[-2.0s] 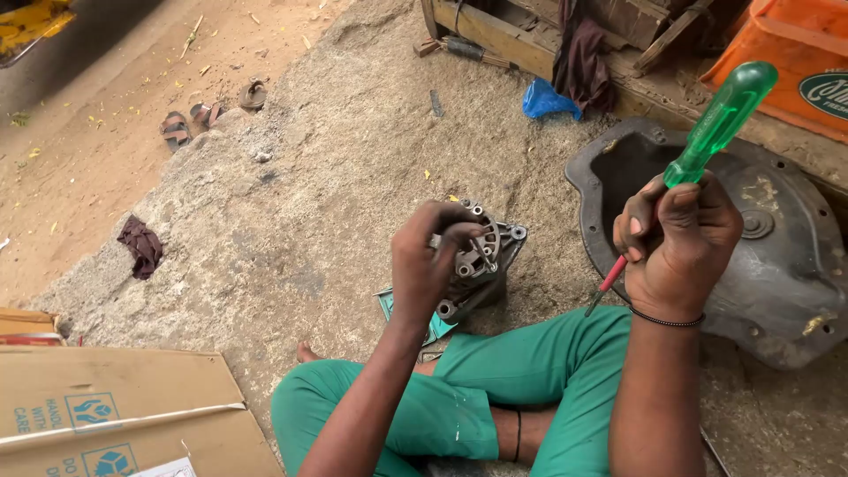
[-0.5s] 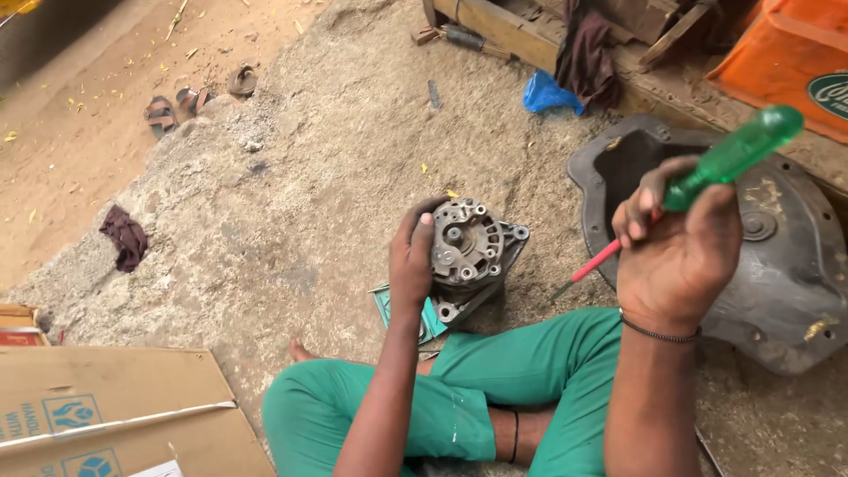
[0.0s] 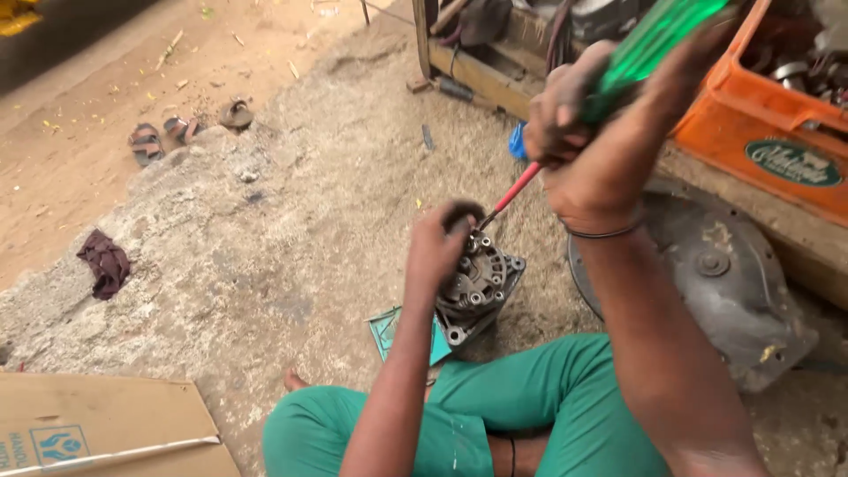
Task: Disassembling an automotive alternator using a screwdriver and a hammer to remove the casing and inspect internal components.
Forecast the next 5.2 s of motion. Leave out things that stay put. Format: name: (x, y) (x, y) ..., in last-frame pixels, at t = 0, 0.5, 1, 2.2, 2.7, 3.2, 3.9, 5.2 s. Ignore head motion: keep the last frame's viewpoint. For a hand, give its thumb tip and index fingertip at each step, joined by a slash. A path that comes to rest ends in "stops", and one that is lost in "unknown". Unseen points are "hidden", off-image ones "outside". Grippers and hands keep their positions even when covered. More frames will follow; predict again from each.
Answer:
screwdriver with green handle and red shaft: (576, 119) (535, 108) (507, 96) hidden hidden (714, 350) (628, 226) (554, 173)
grey metal alternator: (474, 282) (474, 282) (472, 277) (475, 290) (478, 294) (467, 286) (470, 279) (458, 260)
left hand: (465, 214)/(471, 202) (470, 230)/(476, 214) (473, 226)/(472, 211) (461, 308)/(460, 250) (486, 309)/(445, 252) (452, 277)/(420, 221) (486, 253)/(493, 241) (429, 231)/(414, 202)
right hand: (715, 61)/(587, 130) (636, 51)/(534, 126) outside/(526, 83) unknown

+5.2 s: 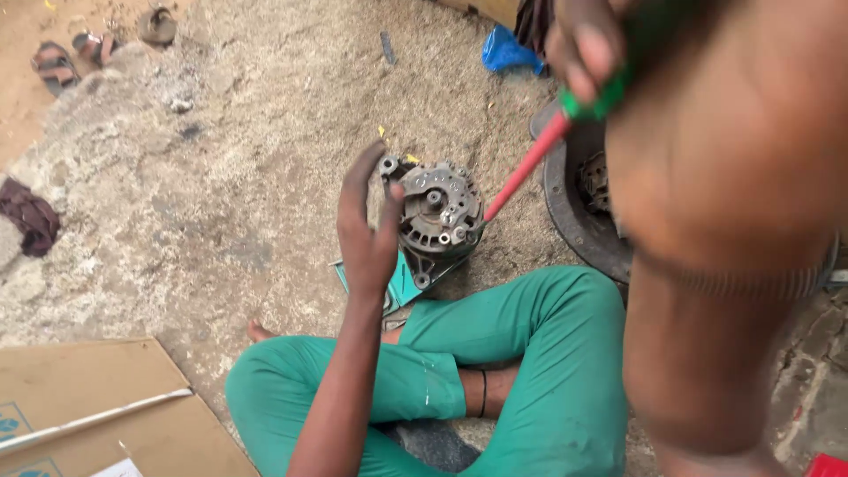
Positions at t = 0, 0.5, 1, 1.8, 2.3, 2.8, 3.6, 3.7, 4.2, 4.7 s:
screwdriver with green handle and red shaft: (554, 130) (529, 178) (510, 217) (465, 145) (441, 106) (478, 129) (471, 119) (501, 149) (516, 116) (512, 108)
grey metal alternator: (435, 216) (435, 220) (455, 227) (425, 225) stops
left hand: (400, 185)/(379, 149) (415, 184)/(415, 167) (433, 184)/(431, 163) (479, 195)/(471, 190) (470, 182)/(480, 158) (486, 195)/(498, 157) (479, 184)/(478, 160) (487, 188)/(481, 167) (498, 184)/(498, 153) (495, 179)/(495, 146)

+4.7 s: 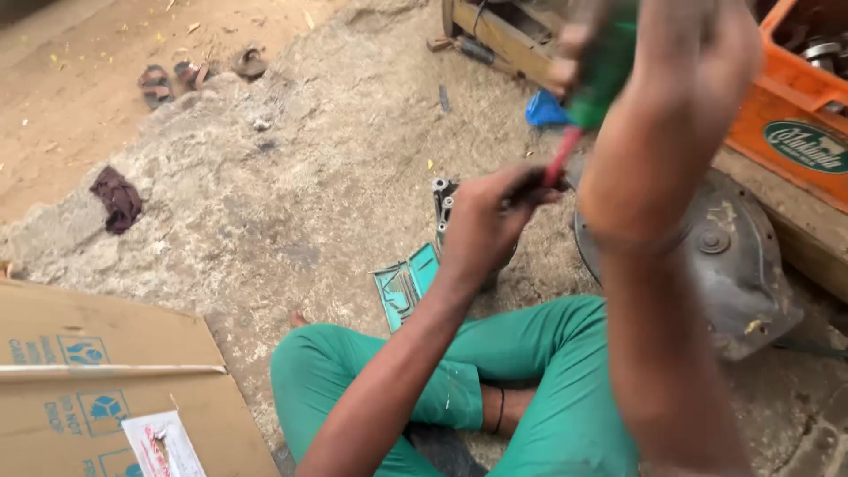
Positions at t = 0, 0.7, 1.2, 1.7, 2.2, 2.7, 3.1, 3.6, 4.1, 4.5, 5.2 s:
screwdriver with green handle and red shaft: (574, 133) (601, 163) (600, 131) (612, 148) (573, 144) (555, 164) (562, 157) (561, 164) (592, 147) (561, 155) (571, 162)
left hand: (548, 195)/(551, 168) (566, 205)/(565, 182) (569, 203)/(563, 184) (567, 213)/(569, 194) (554, 221)/(541, 192) (557, 215)/(536, 187) (547, 218)/(538, 196) (554, 226)/(543, 208) (554, 235)/(537, 198) (532, 236)/(538, 216) (552, 229)/(535, 198)
right hand: outside/(588, 32) outside/(555, 80) (607, 109)/(569, 102) (655, 101)/(598, 115) (580, 157)/(554, 146) (534, 181)/(537, 158) (558, 171)/(547, 162) (550, 184)/(542, 161) (559, 186)/(547, 174) (556, 186)/(540, 185) (541, 204)/(539, 180)

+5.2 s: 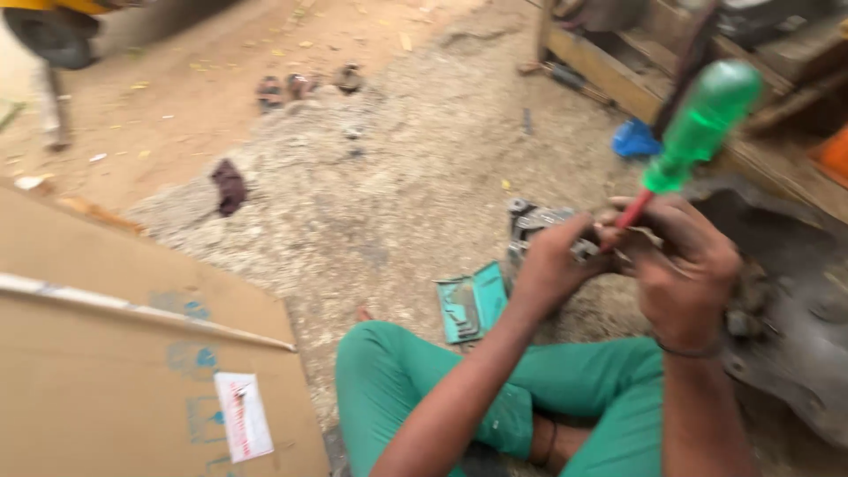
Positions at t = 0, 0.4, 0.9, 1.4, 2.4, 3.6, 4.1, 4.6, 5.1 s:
screwdriver with green handle and red shaft: (649, 195) (661, 205) (678, 201) (642, 209) (653, 198) (760, 240) (683, 253) (679, 261) (692, 258)
grey metal alternator: (543, 245) (543, 245) (543, 245) (549, 251) (551, 255) (546, 256) (579, 261) (579, 261) (560, 255)
small metal screw: hidden hidden hidden hidden hidden hidden (664, 245) (828, 319) hidden
left hand: (619, 261)/(605, 227) (627, 259)/(619, 222) (624, 257)/(606, 223) (584, 275)/(590, 256) (590, 286)/(597, 266) (584, 284)/(587, 271) (708, 228)/(707, 204) (579, 226)/(531, 199) (558, 216)/(553, 205)
right hand: (613, 232)/(613, 208) (607, 238)/(619, 213) (616, 237)/(625, 215) (618, 239)/(618, 209) (626, 233)/(629, 206) (704, 275)/(711, 257) (660, 278)/(658, 265) (658, 283)/(654, 272) (666, 281)/(662, 270)

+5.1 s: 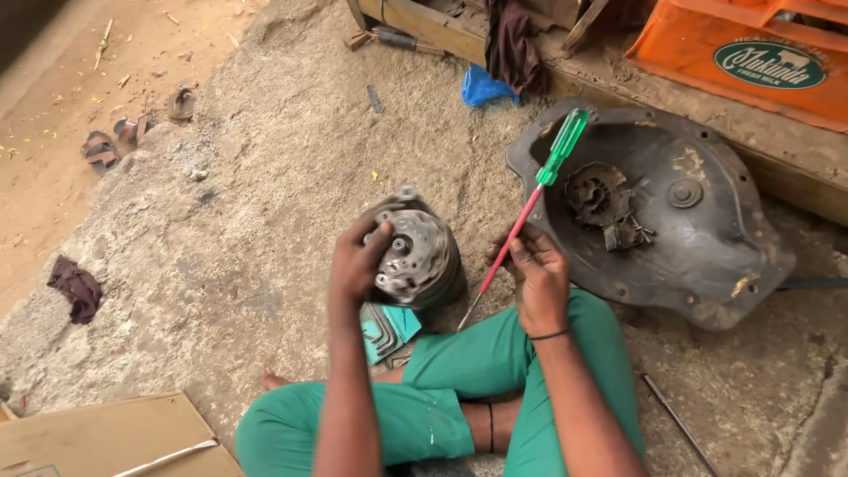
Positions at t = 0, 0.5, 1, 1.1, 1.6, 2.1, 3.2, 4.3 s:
screwdriver with green handle and red shaft: (529, 209) (545, 200) (555, 165) (510, 160) (441, 160) (441, 141) (437, 174) (436, 182)
grey metal alternator: (411, 254) (407, 254) (415, 264) (415, 264) stops
left hand: (386, 219)/(388, 204) (359, 213)/(372, 204) (389, 217)/(404, 213) (389, 219)/(404, 214) (394, 228)/(397, 210) (442, 272)/(440, 250) (417, 258)/(422, 237) (435, 280)/(438, 260)
right hand: (515, 241)/(510, 230) (531, 241)/(523, 227) (558, 212)/(512, 236) (524, 200)/(480, 229) (455, 189)/(422, 224) (457, 153)/(444, 220) (459, 194)/(437, 243) (450, 205)/(433, 250)

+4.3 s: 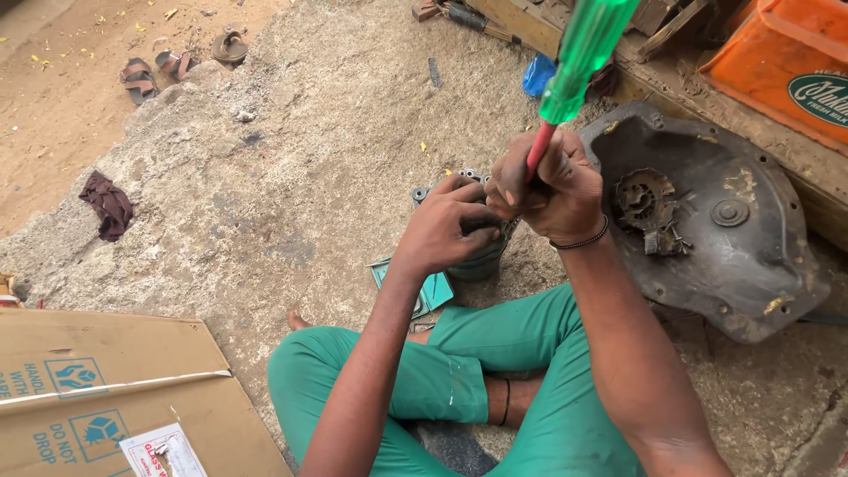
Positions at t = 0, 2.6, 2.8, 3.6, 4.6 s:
screwdriver with green handle and red shaft: (549, 129) hidden hidden (596, 82) (560, 142)
grey metal alternator: (469, 228) (471, 213) (474, 216) (469, 223) (465, 210)
left hand: (494, 239)/(499, 220) (521, 224)/(514, 212) (522, 225)/(518, 211) (520, 229)/(512, 218) (515, 214)/(503, 202)

